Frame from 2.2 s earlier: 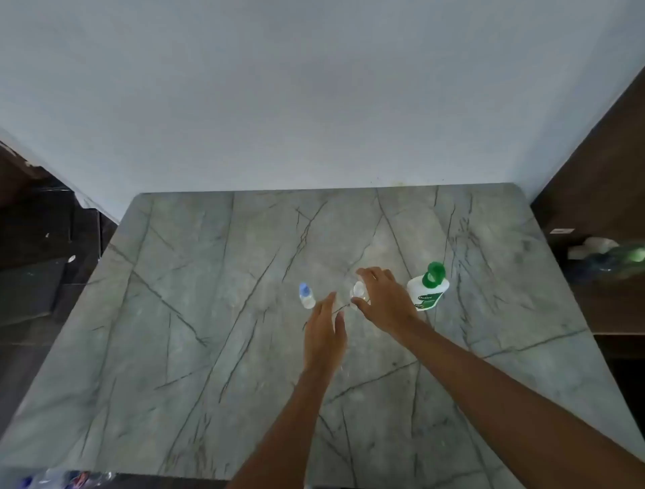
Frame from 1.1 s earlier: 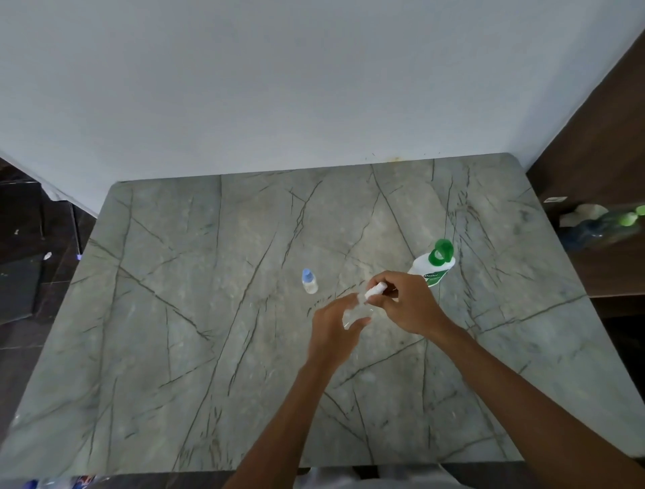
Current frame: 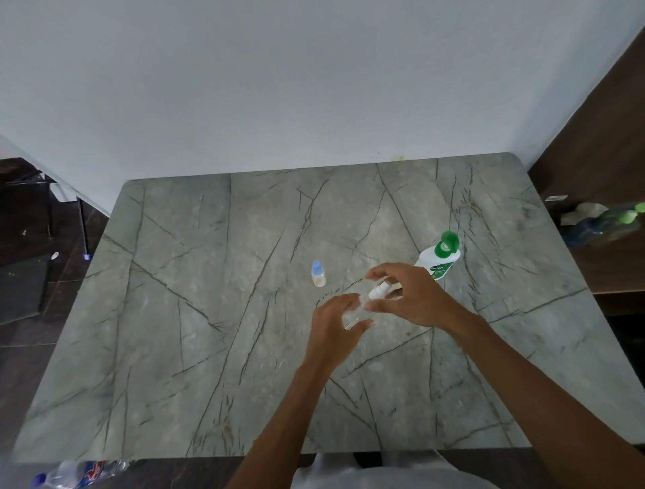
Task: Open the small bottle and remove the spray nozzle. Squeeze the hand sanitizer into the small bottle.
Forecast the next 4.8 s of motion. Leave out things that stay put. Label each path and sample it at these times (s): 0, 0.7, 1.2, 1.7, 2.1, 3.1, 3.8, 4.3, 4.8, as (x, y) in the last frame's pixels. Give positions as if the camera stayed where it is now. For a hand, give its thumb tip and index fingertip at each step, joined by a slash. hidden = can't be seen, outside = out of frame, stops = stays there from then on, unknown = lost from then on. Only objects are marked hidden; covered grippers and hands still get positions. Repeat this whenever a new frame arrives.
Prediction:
small clear plastic bottle: (356, 314) (357, 315) (359, 317) (356, 322) (323, 318) (306, 331) (317, 333) (338, 355) (357, 380)
white spray nozzle with tube: (380, 291) (383, 297) (387, 297) (388, 299) (391, 263) (347, 275) stops
white and green Dettol pump bottle: (437, 260) (437, 260) (437, 260) (437, 260) (437, 260) (437, 260) (437, 260) (434, 262) (436, 287)
left hand: (375, 320)/(359, 295) (375, 323)/(360, 296) (377, 325)/(364, 299) (373, 329)/(361, 304) (341, 324)/(323, 305) (323, 335)/(311, 315) (332, 344)/(324, 320) (355, 362)/(341, 338) (376, 387)/(353, 364)
right hand: (366, 305)/(367, 279) (378, 310)/(375, 294) (376, 307)/(379, 296) (379, 310)/(379, 301) (383, 266)/(384, 259) (353, 281)/(342, 278) (435, 265)/(435, 250) (439, 274)/(444, 226) (432, 294)/(451, 254)

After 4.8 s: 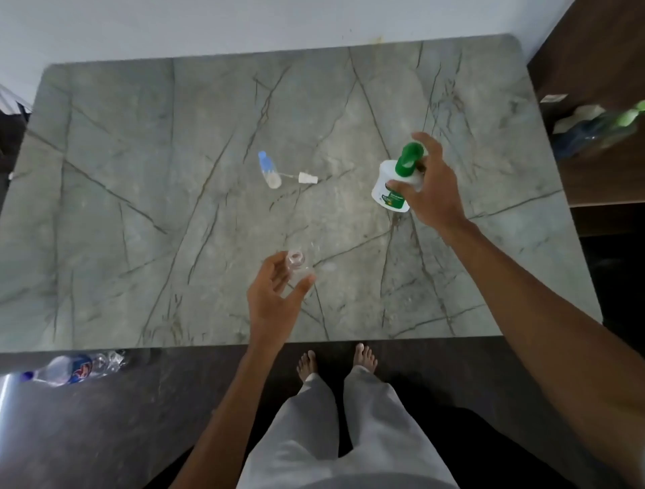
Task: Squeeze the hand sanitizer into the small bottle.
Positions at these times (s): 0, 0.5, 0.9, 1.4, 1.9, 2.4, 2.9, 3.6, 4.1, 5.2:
small clear plastic bottle: (296, 270) (291, 283) (302, 251) (310, 274) (296, 268) (295, 266) stops
white and green Dettol pump bottle: (397, 184) (380, 245) (378, 250) (365, 282) (362, 291) (363, 274) (350, 268) (349, 266) (348, 262) (349, 259)
left hand: (315, 277)/(294, 256) (308, 293)/(292, 269) (318, 261)/(305, 241) (327, 285)/(311, 263) (309, 277)/(298, 257) (311, 275)/(298, 251) (303, 271)/(291, 248) stops
right hand: (388, 186)/(411, 138) (365, 256)/(382, 214) (390, 225)/(385, 215) (365, 259)/(368, 249) (343, 291)/(370, 264) (333, 266)/(332, 239) (317, 267)/(305, 249) (315, 264)/(307, 246) (314, 267)/(307, 242) (316, 263)/(312, 240)

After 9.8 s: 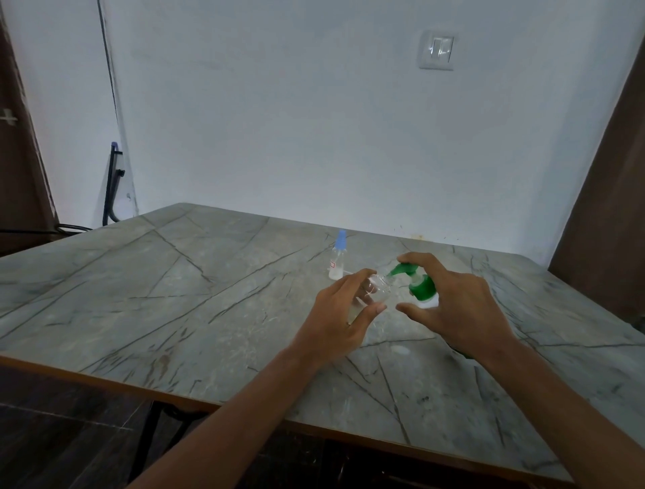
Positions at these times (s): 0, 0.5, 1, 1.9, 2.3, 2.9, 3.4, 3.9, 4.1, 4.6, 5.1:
left hand: (384, 299)/(376, 271) (384, 300)/(376, 271) (383, 299)/(375, 271) (385, 304)/(377, 272) (384, 300)/(375, 267) (387, 305)/(379, 272) (384, 304)/(376, 273) (386, 307)/(379, 273) (385, 304)/(376, 272) (385, 312)/(377, 278) (382, 311)/(373, 276)

